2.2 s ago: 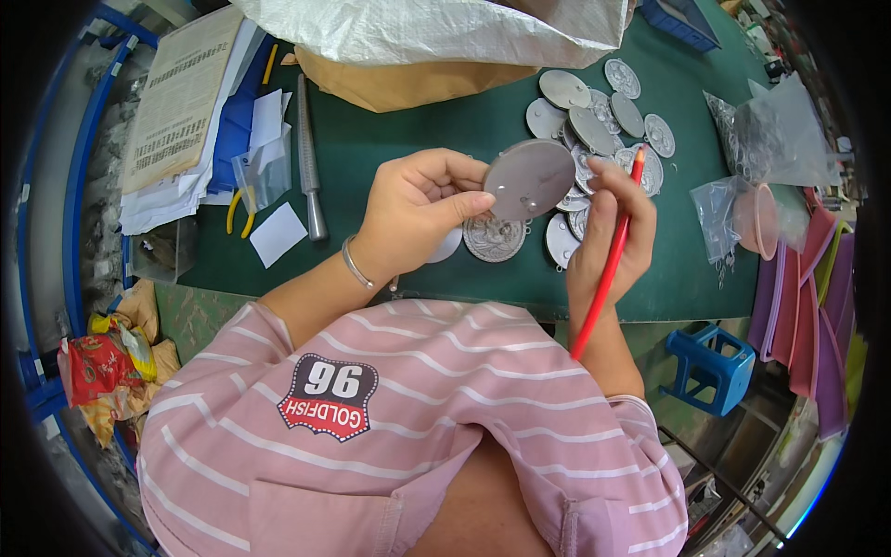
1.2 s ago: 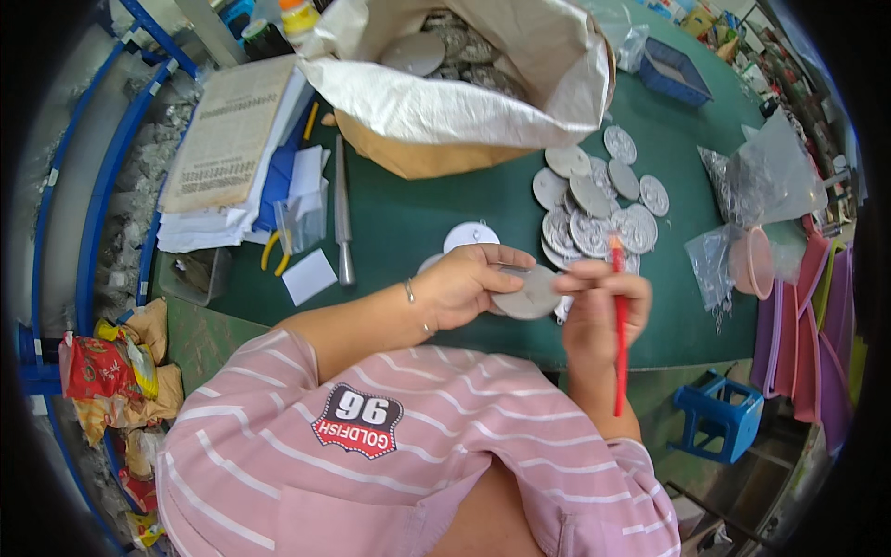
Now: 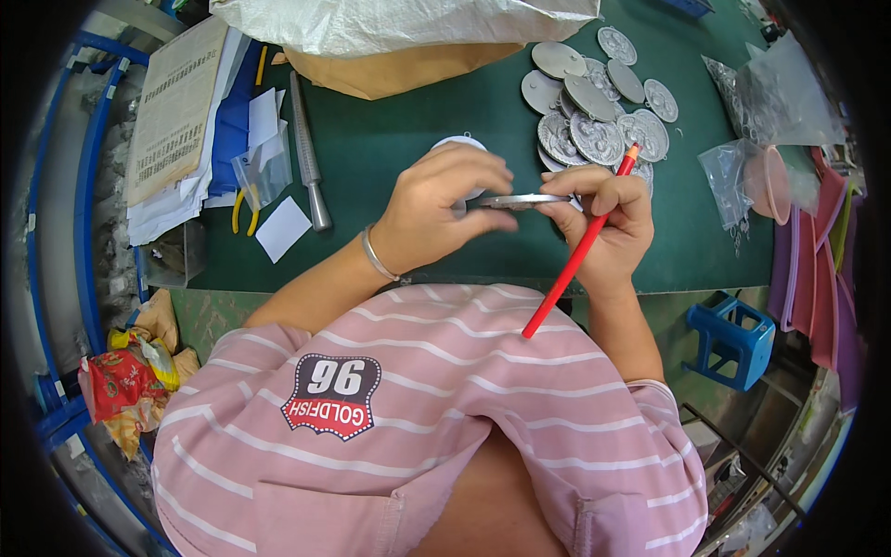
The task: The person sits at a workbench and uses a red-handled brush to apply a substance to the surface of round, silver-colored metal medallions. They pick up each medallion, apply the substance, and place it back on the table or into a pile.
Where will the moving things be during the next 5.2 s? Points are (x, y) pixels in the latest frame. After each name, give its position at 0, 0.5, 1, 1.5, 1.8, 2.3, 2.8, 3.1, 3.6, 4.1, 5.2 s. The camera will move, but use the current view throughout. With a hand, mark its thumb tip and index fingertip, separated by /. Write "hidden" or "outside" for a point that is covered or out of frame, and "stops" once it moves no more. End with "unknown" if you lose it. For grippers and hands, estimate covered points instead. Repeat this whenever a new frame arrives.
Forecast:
red pencil-like brush: (585, 242) (604, 240) (572, 234) (643, 230) (644, 229) (622, 238) (552, 239) (605, 240) (591, 245) (628, 236) (632, 260)
round silver medallion: (526, 201) (501, 175) (494, 187) (488, 189) (486, 193) (484, 199) (488, 186) (520, 177) (503, 179) (527, 169) (490, 181)
left hand: (506, 225)/(508, 176) (482, 196)/(470, 174) (495, 204)/(498, 180) (497, 205)/(503, 186) (497, 206)/(505, 188) (484, 204)/(502, 191) (491, 192)/(489, 150) (487, 196)/(490, 168) (495, 179)/(496, 155) (476, 179)/(486, 160) (495, 162)/(502, 138)
right hand: (544, 207)/(595, 204) (563, 191)/(606, 184) (545, 190)/(575, 182) (556, 186)/(573, 193) (548, 184)/(566, 197) (529, 192)/(546, 201) (506, 196)/(524, 181) (545, 183)/(592, 181) (532, 188)/(582, 194) (567, 182)/(610, 176) (564, 214)/(603, 213)

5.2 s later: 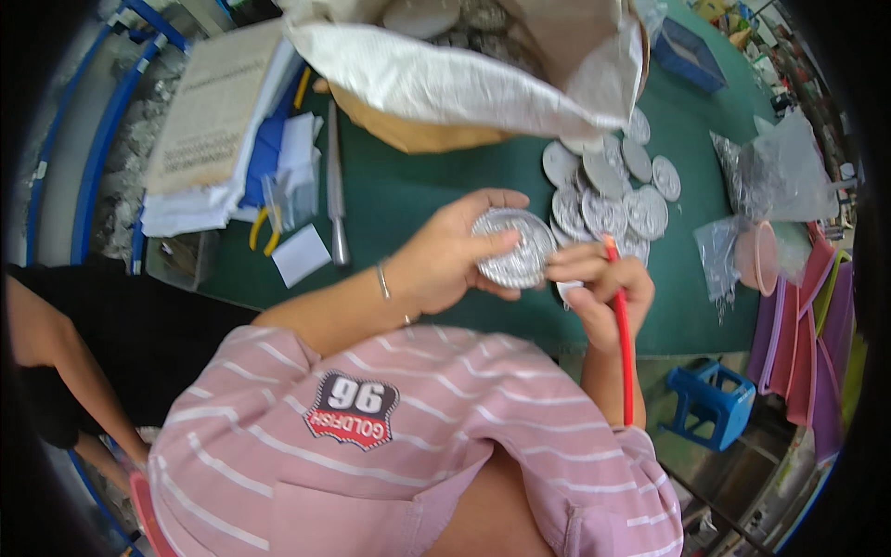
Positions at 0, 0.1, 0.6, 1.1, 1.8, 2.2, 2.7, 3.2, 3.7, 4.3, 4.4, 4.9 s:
red pencil-like brush: (624, 330) (663, 313) (528, 272) (555, 265) (626, 281) (655, 284) (654, 299) (619, 291) (620, 304) (615, 281) (618, 280) (630, 291)
round silver medallion: (512, 248) (534, 235) hidden hidden hidden hidden hidden hidden hidden hidden hidden hidden
round silver medallion: (488, 225) (488, 225) (488, 225) (515, 223) (534, 253) (522, 262) (526, 253) (527, 256) (524, 236) (525, 224) (531, 218) (507, 249)
left hand: (521, 232)/(526, 208) (540, 245)/(547, 154) outside (496, 220)/(500, 161) (509, 241)/(515, 241) (500, 236)/(526, 244) (501, 229)/(513, 218) (504, 245)/(513, 226) (502, 245)/(513, 229) (484, 237)/(518, 214) (477, 211)/(483, 161) (504, 258)/(506, 229)
right hand: (571, 285)/(605, 288) (628, 258)/(649, 267) (508, 234)/(532, 226) (531, 218)/(565, 217) (587, 214)/(597, 224) (637, 227)/(617, 208) (626, 244)/(611, 241) (564, 236)/(584, 230) (614, 228)/(615, 197) (565, 231)/(583, 215) (567, 232)/(593, 214) (608, 216)/(598, 192)

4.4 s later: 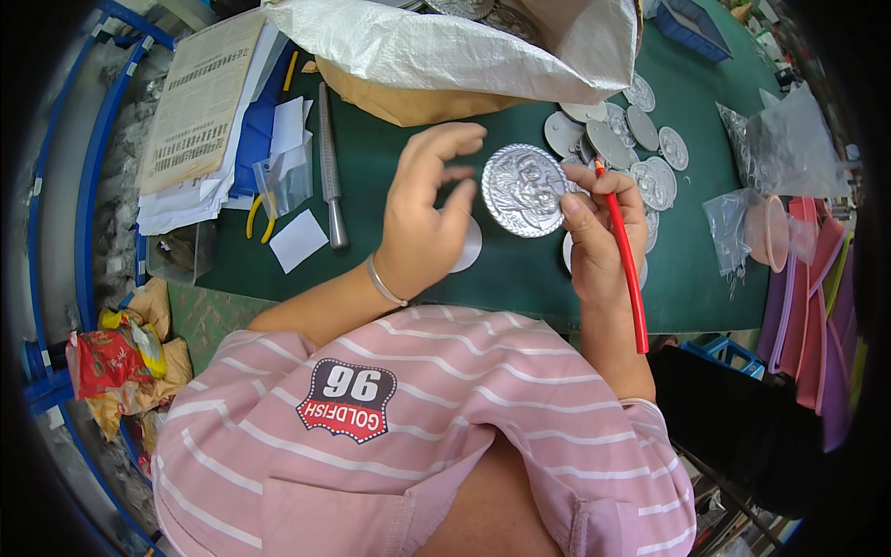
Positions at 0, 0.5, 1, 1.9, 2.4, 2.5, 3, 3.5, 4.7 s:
red pencil-like brush: (626, 253) (640, 266) (652, 261) (636, 275) (630, 274) (630, 274) (650, 253) (652, 237) (650, 261)
round silver medallion: (526, 191) (502, 225) (494, 219) (494, 218) (495, 222) stops
left hand: (472, 186)/(474, 133) (504, 235)/(504, 203) (494, 229)/(494, 216) (493, 229)/(470, 204) (496, 233)/(474, 209) (495, 234)/(473, 210) (497, 231)/(474, 203) (497, 234)/(476, 205) (496, 234)/(488, 221)
right hand: (570, 203)/(597, 183) (613, 186)/(601, 160) (600, 213)/(590, 216) (578, 213)/(573, 219) (565, 208)/(564, 214) (567, 208)/(565, 214) (597, 205)/(588, 216) (601, 198)/(592, 214) (591, 220)/(588, 236)

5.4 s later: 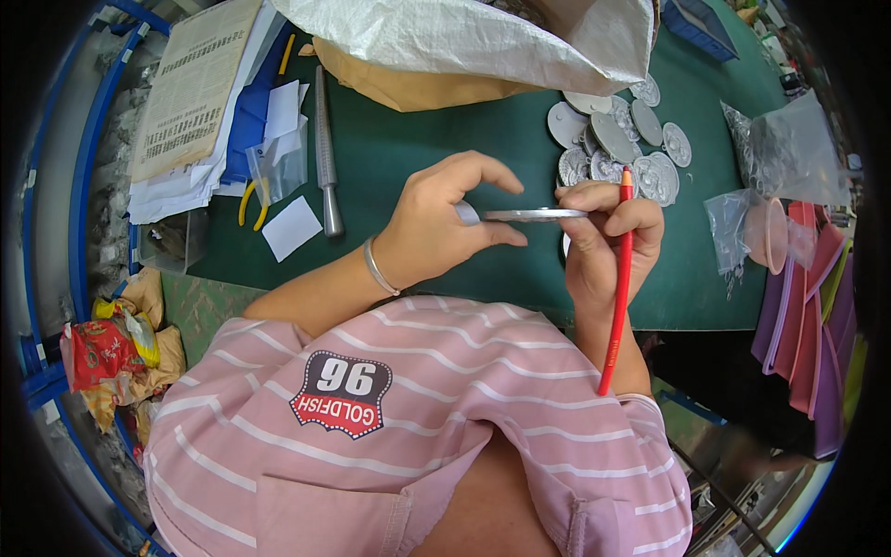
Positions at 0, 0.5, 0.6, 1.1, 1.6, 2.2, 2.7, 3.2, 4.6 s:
red pencil-like brush: (622, 281) (608, 275) (588, 273) (636, 264) (659, 264) (650, 261) (606, 267) (636, 248) (648, 264)
round silver medallion: (533, 214) (519, 202) (510, 206) (537, 204) (527, 191) (524, 194) (515, 201) (539, 205) (536, 207)
left hand: (509, 222)/(509, 191) (493, 208)/(498, 194) (498, 213)/(501, 197) (496, 207)/(503, 197) (487, 199)/(494, 189) (479, 198)/(492, 189) (482, 200)/(496, 191) (516, 225)/(513, 213) (506, 199)/(504, 157)
right hand: (566, 219)/(610, 222) (545, 224)/(580, 213) (529, 223)/(563, 219) (578, 217)/(616, 206) (620, 216)/(609, 211) (596, 213)/(595, 223) (555, 206)/(569, 206) (577, 195)/(614, 184) (602, 209)/(616, 199)

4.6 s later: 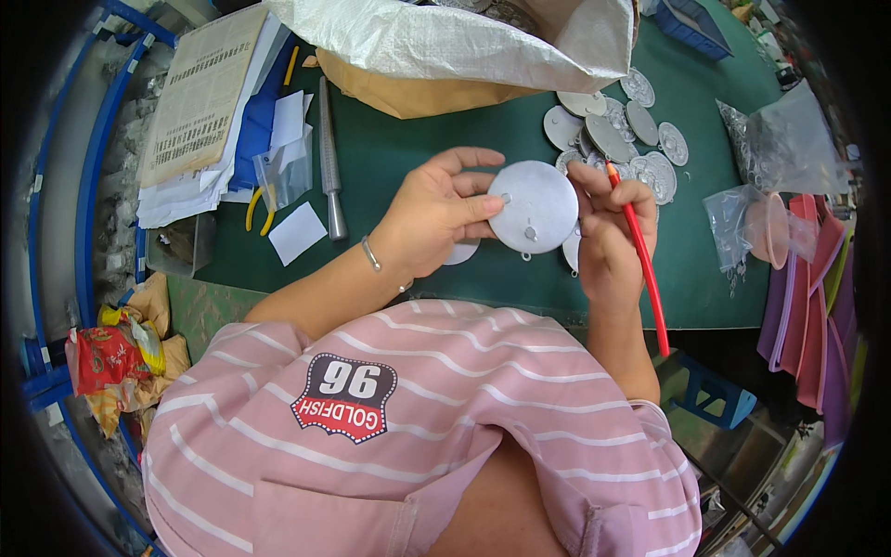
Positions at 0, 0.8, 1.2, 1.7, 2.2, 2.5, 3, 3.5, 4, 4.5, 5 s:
red pencil-like brush: (643, 258) (635, 232) (635, 297) (542, 260) (528, 251) (578, 273) (595, 241) (619, 288) (609, 294) (594, 290) (594, 286)
round silver medallion: (532, 206) (537, 215) (515, 212) hidden hidden hidden hidden hidden hidden hidden hidden
round silver medallion: (459, 249) (459, 249) (459, 249) (459, 249) (484, 226) (505, 220) (508, 231) (499, 211) (500, 215) (494, 222) (492, 229)
left hand: (502, 199)/(500, 159) (505, 209)/(518, 157) (533, 197)/(541, 173) outside (483, 222)/(478, 166) (489, 227)/(491, 212) (504, 236)/(510, 221) (497, 219)/(496, 205) (504, 225)/(505, 211) (496, 226)/(496, 169) (501, 235)/(494, 222)
right hand: (596, 205)/(609, 195) (580, 199)/(581, 194) (573, 253)/(600, 249) (493, 243)/(514, 216) (493, 225)/(533, 205) (538, 228)/(583, 219) (539, 190)/(527, 205) (568, 234)/(577, 244) (554, 240)/(562, 255) (523, 239)/(534, 251) (534, 234)/(545, 247)

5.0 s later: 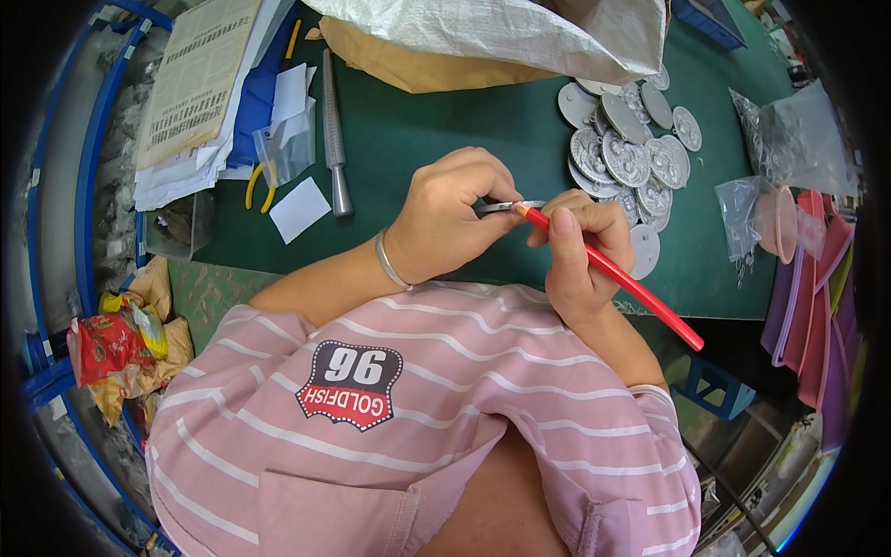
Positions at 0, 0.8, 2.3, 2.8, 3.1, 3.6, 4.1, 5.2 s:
red pencil-like brush: (614, 270) (608, 267) (603, 249) (627, 252) (637, 253) (654, 269) (702, 260) (636, 245)
round silver medallion: (510, 206) (507, 211) (505, 178) (526, 181) (537, 180) (569, 198) hidden hidden
round silver medallion: (626, 159) (626, 159) (626, 159) (626, 159) (626, 159) (626, 159) (626, 159) (557, 178)
left hand: (515, 213)/(509, 200) (514, 218)/(505, 207) (505, 183)/(498, 122) (490, 142)/(522, 152) (510, 158)/(531, 141) (557, 199)/(564, 153) outside (547, 189)/(557, 168)
right hand: (552, 213)/(563, 227) (532, 211)/(549, 223) (546, 192)/(588, 202) (566, 205)/(615, 209) (592, 195)/(626, 195) (622, 202)/(649, 204) (695, 186)/(700, 193) (615, 169)/(626, 190)

